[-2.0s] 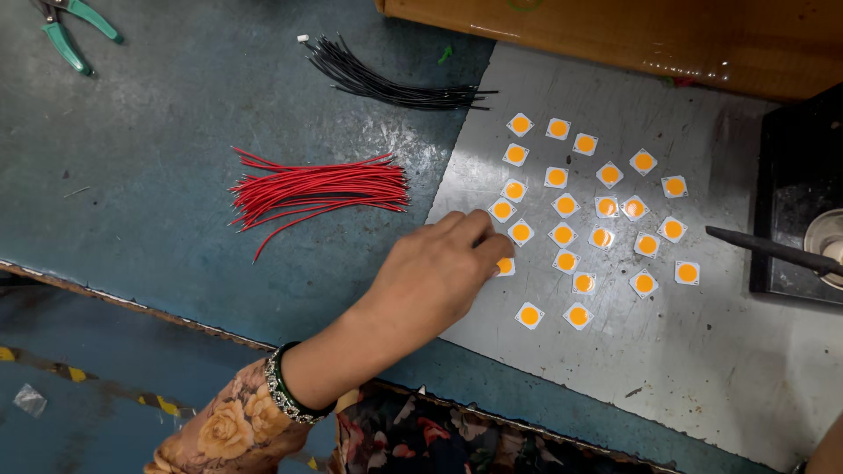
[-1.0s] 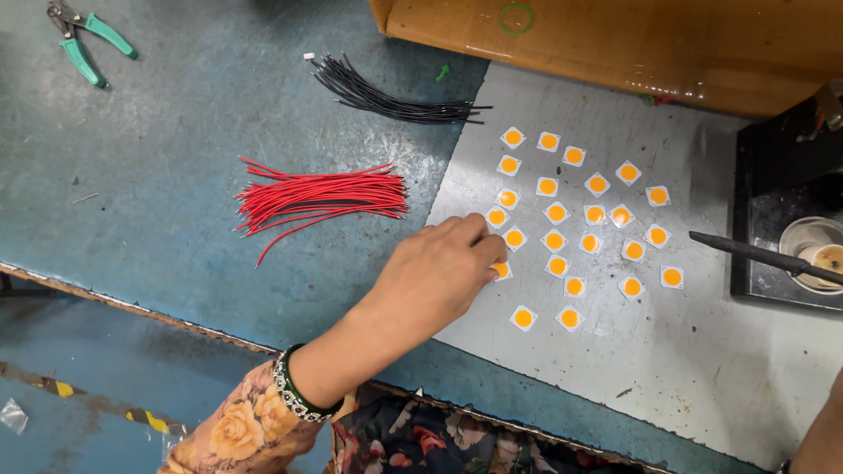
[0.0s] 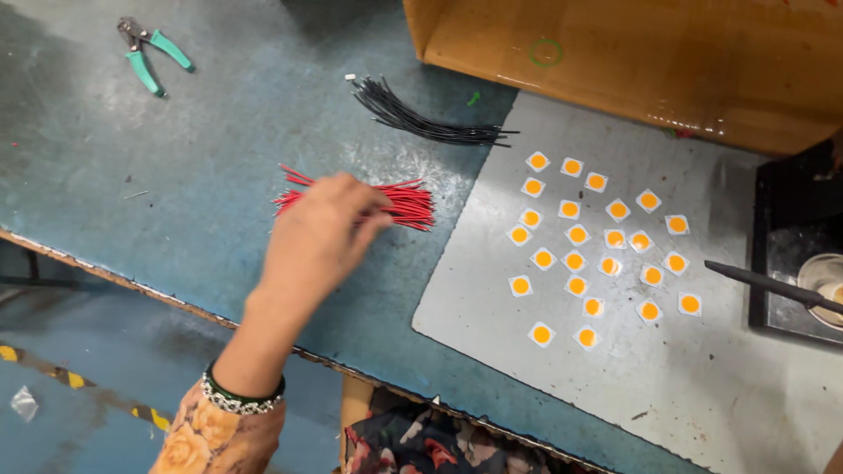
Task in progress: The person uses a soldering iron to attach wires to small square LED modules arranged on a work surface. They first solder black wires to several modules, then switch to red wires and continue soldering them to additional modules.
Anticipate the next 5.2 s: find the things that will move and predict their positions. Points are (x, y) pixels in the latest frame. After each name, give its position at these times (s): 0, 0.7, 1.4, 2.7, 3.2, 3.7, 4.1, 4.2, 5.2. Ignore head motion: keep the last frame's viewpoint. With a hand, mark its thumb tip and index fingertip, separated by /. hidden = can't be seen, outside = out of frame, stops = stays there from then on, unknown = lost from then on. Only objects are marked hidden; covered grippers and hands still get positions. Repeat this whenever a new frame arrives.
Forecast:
blue-handled soldering iron: (784, 288) (829, 303) (811, 322) (704, 417) (640, 406) (626, 401) (629, 410) (627, 408) (614, 421)
single red wire: hidden hidden (391, 168) (405, 312) (410, 314) (410, 316) (410, 319) stops
left hand: (395, 218)/(387, 201) (404, 237)/(405, 225) (399, 175)/(410, 162) (478, 340)/(475, 329) (482, 340)/(479, 331) (483, 339)/(480, 333) (484, 340)/(477, 334) (484, 340)/(476, 334) (491, 348)/(477, 336)
right hand: outside/(829, 368) outside outside (718, 441)/(735, 410) (657, 453)/(662, 409) (699, 463)/(656, 410) (684, 473)/(654, 426) (693, 471)/(656, 419) outside/(638, 436)

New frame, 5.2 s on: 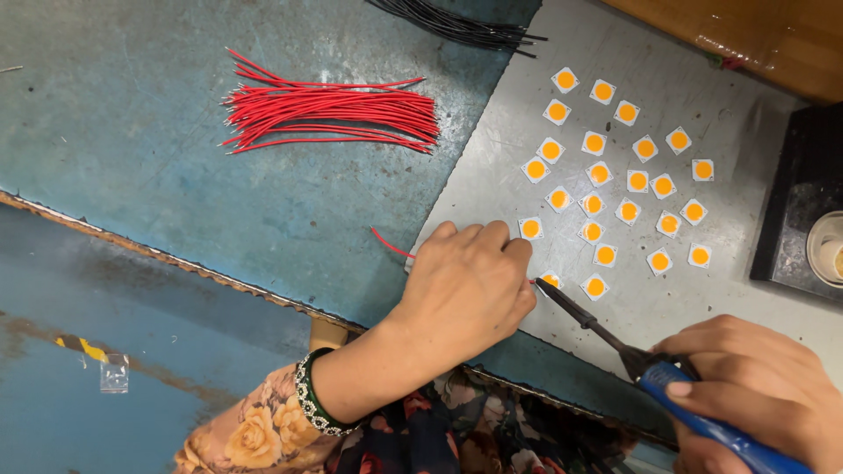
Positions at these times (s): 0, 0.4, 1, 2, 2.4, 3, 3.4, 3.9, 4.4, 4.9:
blue-handled soldering iron: (648, 369) (658, 374) (631, 376) (791, 379) (793, 378) (800, 365) (774, 374) (746, 403) (730, 408) (756, 410)
single red wire: (445, 267) (446, 266) (447, 265) (433, 275) (413, 287) stops
single red wire: hidden hidden hidden hidden hidden hidden (498, 270) (492, 288) (494, 291) (486, 284)
square white and yellow LED module: (549, 283) (549, 283) (549, 283) (544, 291) (526, 314) (526, 314) hidden hidden hidden hidden
left hand: (523, 287)/(508, 273) (520, 293)/(508, 275) (521, 292)/(508, 273) (512, 293)/(502, 281) (448, 257)/(438, 230) (408, 162)/(397, 158) (550, 299)/(560, 290) (557, 306)/(552, 295) (561, 310)/(551, 298) (548, 300)/(566, 282)
right hand: (686, 437)/(676, 388) (693, 436)/(686, 393) (642, 403)/(667, 385) (808, 405)/(803, 388) (837, 416)/(812, 383) outside outside outside/(803, 426) (749, 454)/(789, 421) (738, 449)/(816, 425)

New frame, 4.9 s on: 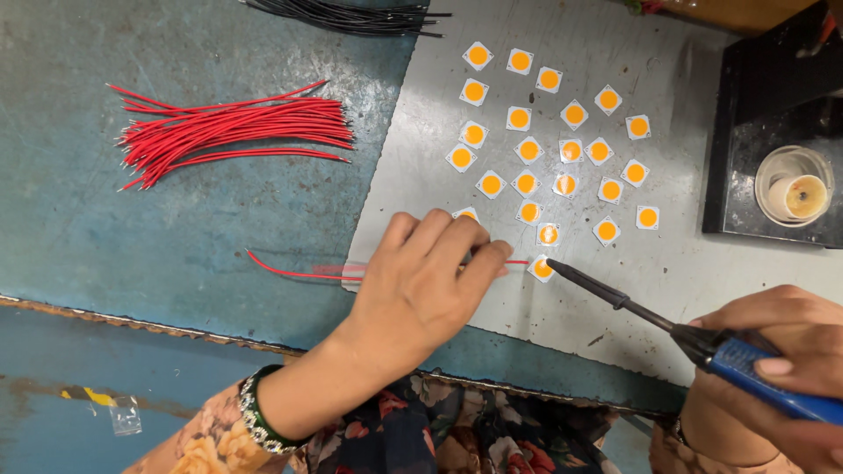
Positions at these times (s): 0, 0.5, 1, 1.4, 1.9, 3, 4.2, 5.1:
blue-handled soldering iron: (705, 346) (706, 345) (678, 353) (675, 355) (662, 362) (641, 360) (740, 336) (758, 341)
single red wire: (345, 279) (345, 279) (345, 279) (345, 279) (345, 279) (345, 279) (322, 286) outside
single red wire: (421, 266) (421, 294) (424, 291) (423, 291) (420, 303) (414, 298) (310, 309) outside
square white and yellow LED module: hidden hidden hidden hidden hidden hidden (449, 282) outside
square white and yellow LED module: (541, 269) (541, 269) (541, 269) (541, 269) (541, 269) (541, 269) (448, 262) outside
left hand: (487, 272)/(500, 251) (500, 287)/(507, 273) (504, 282)/(505, 274) (505, 285)/(507, 274) (497, 287)/(497, 281) (495, 279)/(492, 277) (412, 283)/(408, 270) outside
right hand: (694, 387)/(757, 351) (696, 375)/(755, 342) (728, 413)/(722, 371) (734, 413)/(733, 374) (707, 431)/(707, 384) (678, 422)/(669, 389) (749, 361)/(756, 325) (775, 336)/(771, 312)

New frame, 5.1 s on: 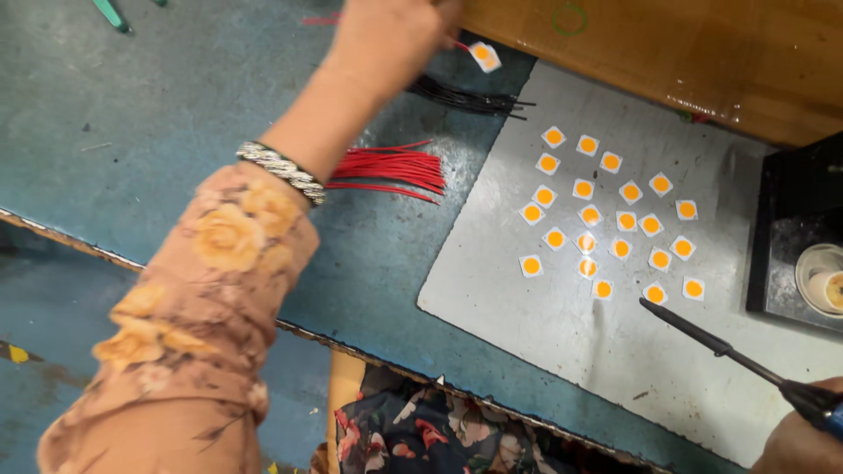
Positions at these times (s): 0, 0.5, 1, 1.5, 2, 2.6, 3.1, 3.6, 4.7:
blue-handled soldering iron: (797, 392) (801, 376) (800, 367) outside outside (762, 335) (761, 326) (746, 328) (668, 364)
single red wire: (389, 29) (428, 50) (423, 84) (423, 84) (423, 84) (423, 84) (423, 84) (423, 84) hidden
single red wire: (386, 28) (429, 54) (422, 86) (422, 86) (422, 86) (422, 86) (422, 86) (422, 86) hidden
single red wire: hidden hidden hidden hidden hidden (438, 259) (442, 262) (456, 240) (435, 298)
square white and yellow LED module: (487, 59) (517, 68) (507, 77) (507, 77) (507, 77) (507, 77) (507, 77) (507, 77) hidden
square white and yellow LED module: (481, 53) (514, 67) (506, 76) (506, 76) (506, 76) (506, 76) (506, 76) (506, 76) hidden
bundle of black wires: (437, 92) (442, 92) (413, 125) stops
left hand: (449, 41)/(444, 27) (440, 100)/(442, 86) (395, 135)/(395, 104) (399, 188)/(394, 181) (425, 192)/(418, 172) (504, 267)/(506, 258) (499, 276)/(509, 264) (502, 272)/(513, 264) (496, 311)/(504, 293)
right hand: (810, 385)/(808, 367) (823, 373)/(813, 360) (827, 372)/(812, 365) outside outside outside/(819, 335) (827, 307)/(799, 332) (794, 330)/(789, 327) (684, 412)/(705, 374)

